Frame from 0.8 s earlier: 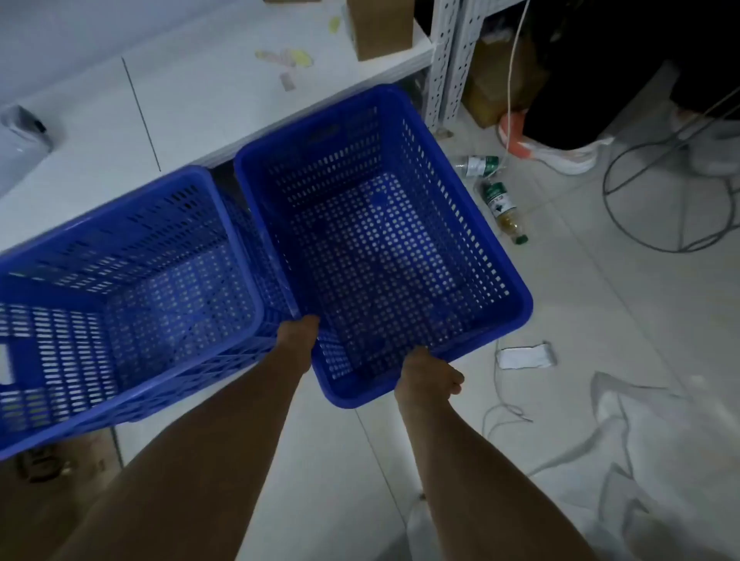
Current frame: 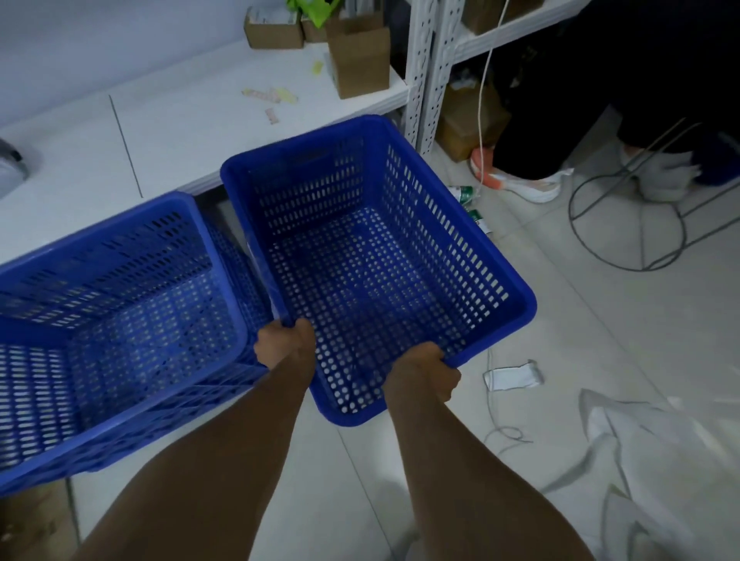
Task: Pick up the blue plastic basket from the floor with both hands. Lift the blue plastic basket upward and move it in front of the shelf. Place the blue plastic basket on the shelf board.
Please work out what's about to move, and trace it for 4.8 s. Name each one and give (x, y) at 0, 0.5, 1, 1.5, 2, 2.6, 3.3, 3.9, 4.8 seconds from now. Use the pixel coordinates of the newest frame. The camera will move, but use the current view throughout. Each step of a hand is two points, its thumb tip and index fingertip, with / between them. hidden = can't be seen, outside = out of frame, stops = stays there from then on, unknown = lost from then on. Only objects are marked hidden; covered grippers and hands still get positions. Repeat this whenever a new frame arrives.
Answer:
blue plastic basket: (372, 268) (366, 234) (307, 144) outside outside outside outside outside outside
left hand: (298, 327)/(303, 335) (273, 312)/(278, 320) (177, 260)/(189, 272) outside outside outside outside outside outside
right hand: (442, 352)/(440, 362) (483, 329)/(473, 347) (484, 272)/(475, 301) (199, 334)/(227, 351) outside/(27, 410) outside outside outside outside

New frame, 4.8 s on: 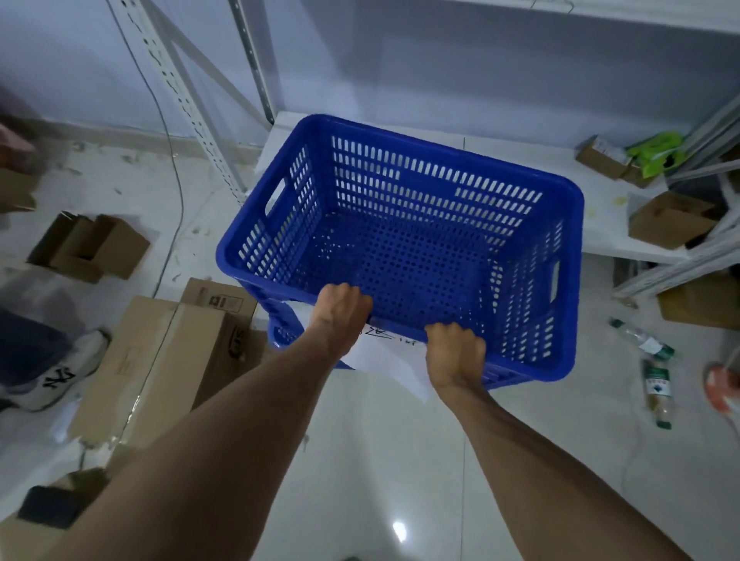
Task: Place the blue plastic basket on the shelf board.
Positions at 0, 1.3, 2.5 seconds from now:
blue plastic basket: (405, 254) (388, 247) (419, 250)
left hand: (345, 313)/(354, 308) (344, 316)/(344, 313) (377, 313)/(363, 303)
right hand: (445, 341)/(434, 346) (455, 346)/(442, 344) (461, 342)/(458, 344)

